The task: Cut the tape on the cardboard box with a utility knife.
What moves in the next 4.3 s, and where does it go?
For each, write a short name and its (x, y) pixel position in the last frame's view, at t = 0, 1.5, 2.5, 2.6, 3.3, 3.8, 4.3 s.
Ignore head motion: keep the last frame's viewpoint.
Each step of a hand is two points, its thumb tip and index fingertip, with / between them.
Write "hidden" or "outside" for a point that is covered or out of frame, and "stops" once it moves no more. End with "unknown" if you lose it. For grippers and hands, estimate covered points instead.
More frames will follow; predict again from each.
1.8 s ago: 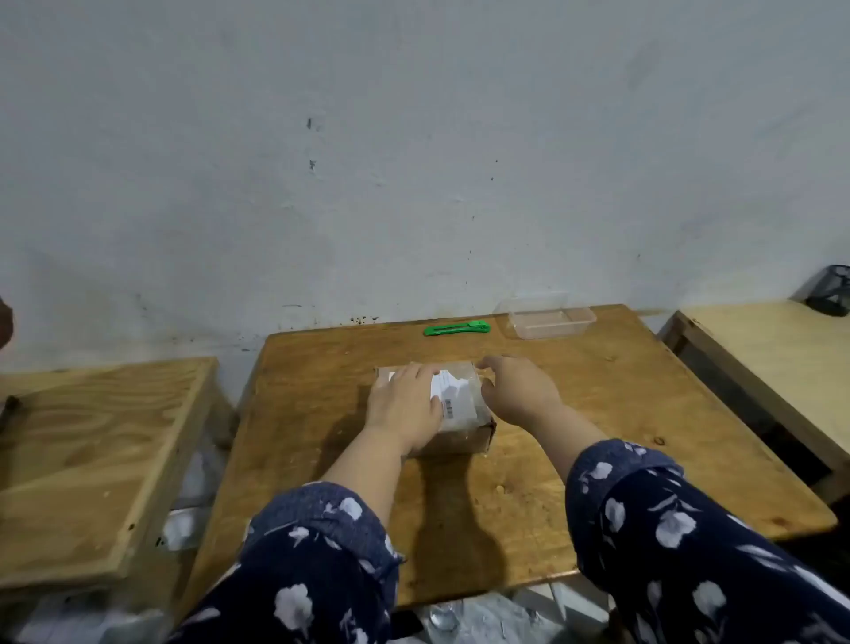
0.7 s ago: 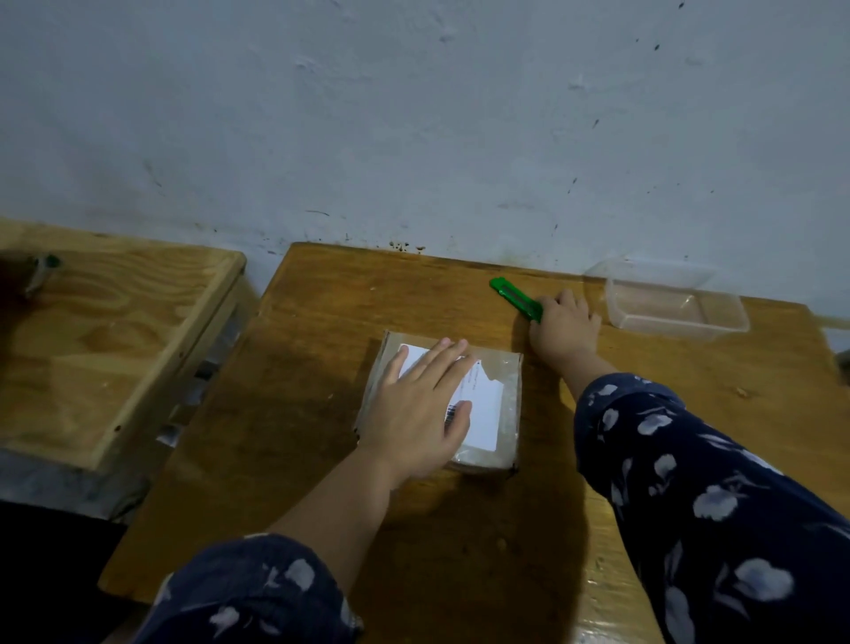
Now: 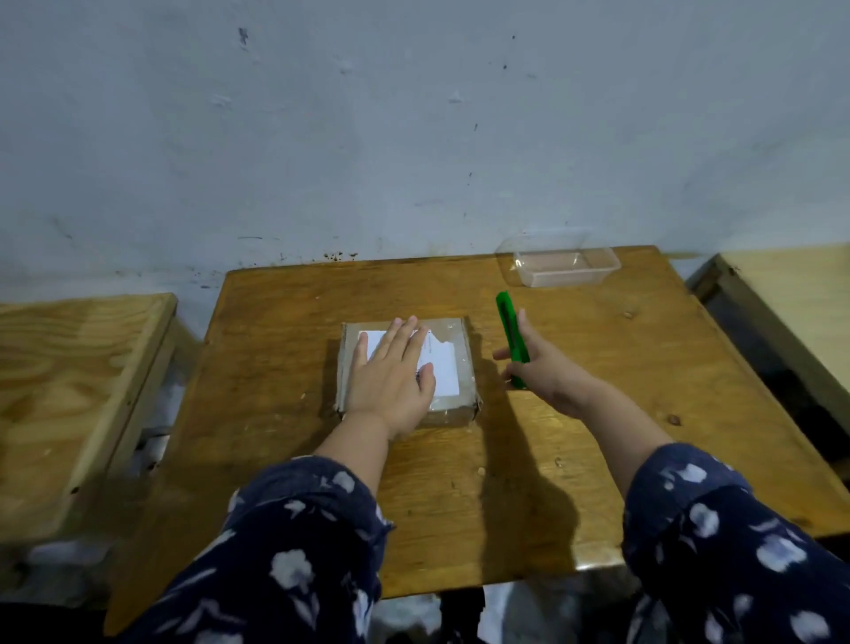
green utility knife: (513, 337) (490, 387) (508, 446) (509, 432) (498, 319) (491, 279) (486, 326)
cardboard box with white label: (406, 372) (406, 372) (406, 372) (406, 372) (408, 339) (408, 317) (414, 322)
left hand: (428, 359)/(422, 320) (435, 359)/(423, 320) (436, 360)/(423, 322) (435, 361)/(424, 322) (449, 343)/(434, 303) (445, 328)/(425, 280) (454, 326)/(423, 284)
right hand: (506, 369)/(521, 305) (493, 394)/(487, 361) (505, 458)/(510, 414) (496, 444)/(513, 407) (468, 338)/(510, 305) (481, 289)/(499, 269) (486, 338)/(498, 310)

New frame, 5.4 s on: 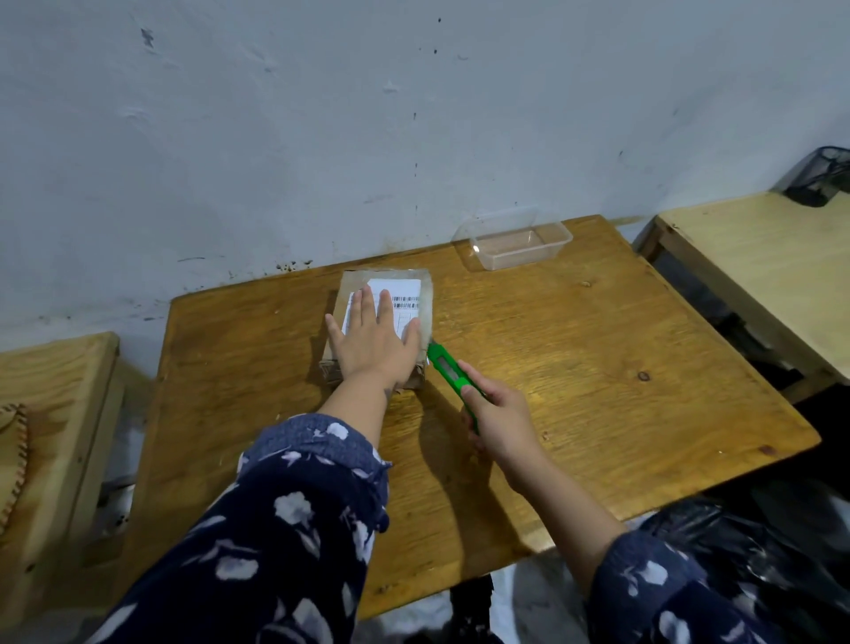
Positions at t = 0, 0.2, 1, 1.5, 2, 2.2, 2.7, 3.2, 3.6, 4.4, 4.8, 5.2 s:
green utility knife: (456, 377) (463, 382) (447, 335) (426, 337) (428, 339) (447, 330) (430, 334) (443, 330) (448, 329) (484, 326) (518, 312) (517, 328)
cardboard box with white label: (380, 327) (380, 327) (389, 329) (397, 317) stops
left hand: (412, 316)/(382, 287) (414, 317)/(382, 289) (385, 370)/(351, 310) (396, 359)/(360, 302) (394, 363)/(361, 302) (392, 362)/(361, 302) (408, 358)/(376, 299) (407, 359)/(376, 300) (407, 358)/(377, 300) (408, 359)/(377, 300) (416, 322)/(385, 285) (462, 303)/(411, 263)
right hand: (463, 386)/(457, 355) (479, 402)/(471, 368) (445, 333)/(447, 333) (433, 327)/(413, 306) (437, 338)/(414, 318) (467, 323)/(438, 312) (441, 325)/(415, 312) (463, 319)/(429, 303) (473, 318)/(438, 303) (512, 315)/(477, 304) (535, 319)/(516, 295) (517, 324)/(515, 296)

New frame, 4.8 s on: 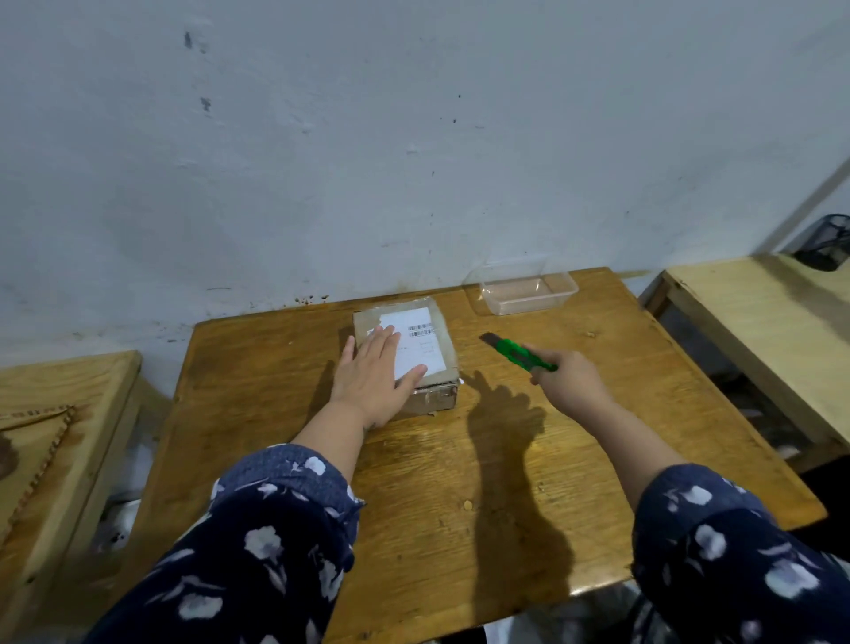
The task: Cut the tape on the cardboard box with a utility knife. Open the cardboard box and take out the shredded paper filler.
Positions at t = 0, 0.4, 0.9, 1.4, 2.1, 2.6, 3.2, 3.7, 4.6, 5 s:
green utility knife: (523, 357) (522, 365) (453, 315) stops
cardboard box with white label: (406, 356) (406, 356) (406, 356) (375, 343) (364, 410) (364, 440) (363, 403) (364, 386) stops
left hand: (421, 362)/(395, 325) (467, 347)/(421, 305) (431, 346)/(394, 299) (428, 353)/(397, 304) (357, 438)/(351, 386) (347, 412)/(336, 369) (322, 311)/(314, 277) (324, 288)/(315, 259) (362, 438)/(351, 374) (359, 449)/(350, 371)
right hand: (536, 368)/(519, 343) (519, 370)/(519, 342) (444, 321)/(460, 318) (409, 300)/(398, 296) (422, 420)/(437, 389) (419, 393)/(430, 366) (412, 293)/(404, 263) (401, 275)/(391, 249) (400, 417)/(382, 394) (388, 432)/(356, 367)

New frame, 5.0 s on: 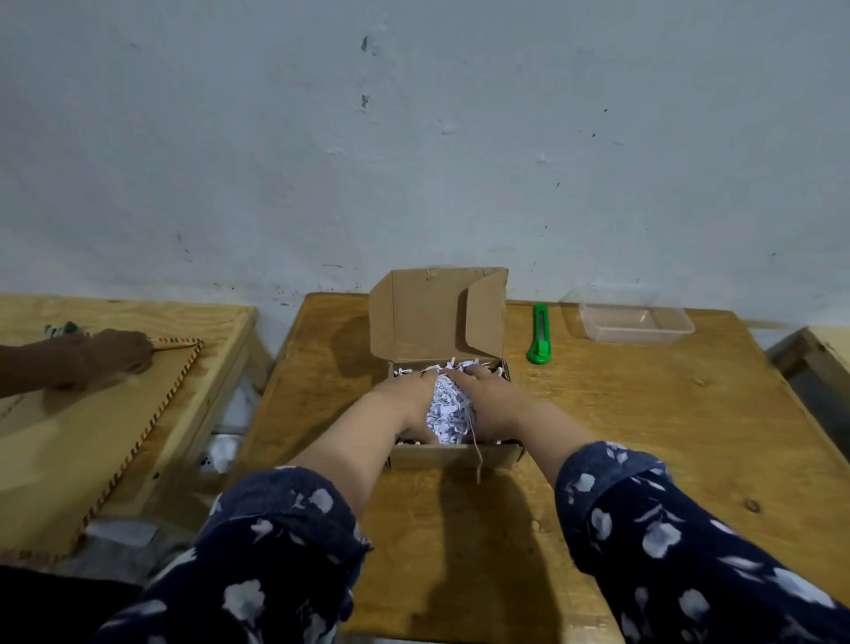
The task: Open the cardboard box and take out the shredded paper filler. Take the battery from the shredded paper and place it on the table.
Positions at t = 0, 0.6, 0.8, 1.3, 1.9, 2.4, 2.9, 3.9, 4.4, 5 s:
bunch of white shredded paper: (449, 405) (453, 403) (448, 405) (450, 411) (451, 362) (621, 377) (653, 440) (645, 450) (661, 452) (636, 454)
left hand: (435, 441)/(438, 364) (446, 430)/(441, 358) (442, 436)/(435, 372) (424, 437)/(437, 366) (423, 376)/(446, 308) (577, 375)/(623, 316) (603, 437)/(646, 381) (610, 429)/(612, 405) (610, 429)/(605, 386) (616, 455)/(611, 431)
right hand: (464, 432)/(445, 363) (464, 410)/(445, 357) (464, 421)/(443, 368) (470, 428)/(453, 373) (465, 389)/(457, 322) (626, 409)/(645, 343) (637, 468)/(681, 413) (655, 422)/(653, 413) (685, 432)/(675, 403) (710, 460)/(696, 453)

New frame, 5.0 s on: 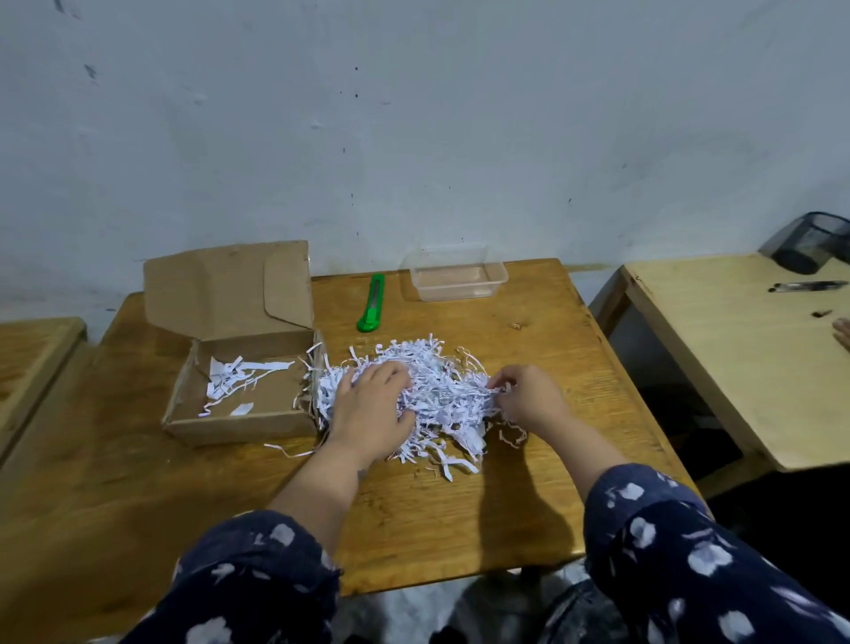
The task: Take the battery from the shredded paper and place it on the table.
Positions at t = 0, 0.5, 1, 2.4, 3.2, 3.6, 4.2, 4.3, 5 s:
bunch of white shredded paper: (418, 401) (410, 411) (417, 413) (401, 403) (401, 403) (401, 403) (401, 403) (401, 403) (403, 411)
mint green battery pack: hidden hidden (434, 388) (402, 317) (448, 319) (543, 335) (546, 332) (546, 333) (551, 346)
left hand: (412, 405)/(413, 384) (421, 384)/(422, 360) (394, 367)/(393, 353) (420, 327)/(413, 330) (468, 345)/(456, 332) (500, 367)/(501, 348) (497, 354)/(507, 349) (477, 345)/(492, 340) (368, 400)/(371, 375)
right hand: (501, 395)/(489, 390) (433, 386)/(425, 378) (471, 369)/(463, 358) (416, 326)/(413, 324) (440, 301)/(459, 282) (532, 311)/(545, 290) (539, 321)/(552, 312) (528, 321)/(535, 309) (451, 380)/(435, 385)

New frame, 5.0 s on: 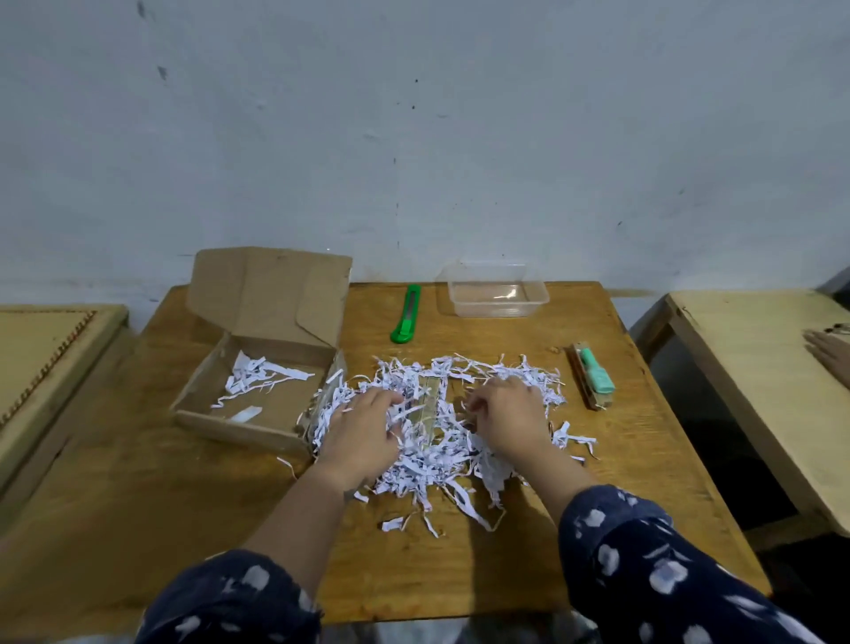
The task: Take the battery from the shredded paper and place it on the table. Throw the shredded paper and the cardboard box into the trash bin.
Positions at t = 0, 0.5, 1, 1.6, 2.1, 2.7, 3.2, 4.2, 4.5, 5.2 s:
mint green battery pack: hidden hidden (442, 367) (436, 341) (409, 326) (449, 340) (464, 341) (628, 361) (618, 359) (623, 378)
left hand: (399, 417)/(403, 390) (403, 428)/(406, 395) (409, 408)/(405, 383) (451, 357)/(435, 346) (432, 335)/(411, 347) (470, 343)/(447, 363) (483, 350)/(455, 359) (531, 414)/(517, 377) (535, 395)/(516, 363) (409, 482)/(383, 401)
right hand: (485, 403)/(468, 407) (399, 386)/(428, 414) (450, 344)/(468, 322) (479, 343)/(473, 338) (424, 391)/(445, 360) (463, 374)/(464, 374) (492, 349)/(485, 350) (613, 353)/(627, 357) (598, 342)/(603, 338) (409, 463)/(410, 404)

